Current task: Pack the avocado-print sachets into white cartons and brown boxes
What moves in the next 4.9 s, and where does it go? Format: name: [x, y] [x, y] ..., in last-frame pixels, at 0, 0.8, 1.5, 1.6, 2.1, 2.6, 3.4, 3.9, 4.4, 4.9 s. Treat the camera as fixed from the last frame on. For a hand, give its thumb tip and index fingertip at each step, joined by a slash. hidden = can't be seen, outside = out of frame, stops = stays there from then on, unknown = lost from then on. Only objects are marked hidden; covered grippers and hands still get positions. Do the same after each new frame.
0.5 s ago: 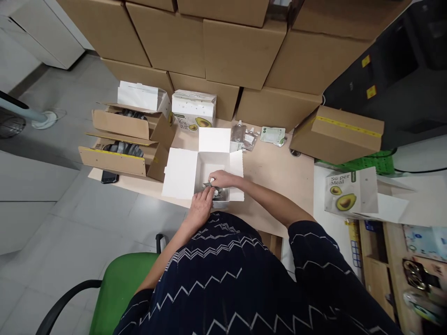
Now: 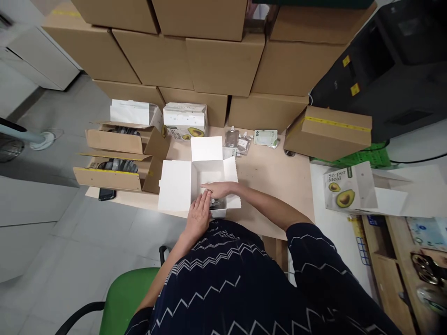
silver and green spouted sachet: [229, 153] [229, 153] [214, 155] [207, 172] [214, 195] [217, 195] [216, 191] [216, 191] [216, 191] hidden
silver spouted sachet: [243, 144] [243, 144] [243, 144] [243, 144] [243, 144] [243, 144] [243, 153] [241, 172] [253, 156] [204, 177]
left hand: [207, 212]/[210, 192] [207, 211]/[212, 194] [209, 212]/[214, 194] [209, 212]/[214, 194] [217, 204]/[209, 189] stops
right hand: [209, 197]/[200, 193] [234, 155]/[235, 156] [230, 151]/[231, 148] [215, 166]/[215, 164] [209, 189]/[208, 187] [214, 188]/[205, 184] [236, 169]/[240, 162] [242, 168]/[251, 162] [257, 153]/[259, 155] [207, 173]/[203, 175]

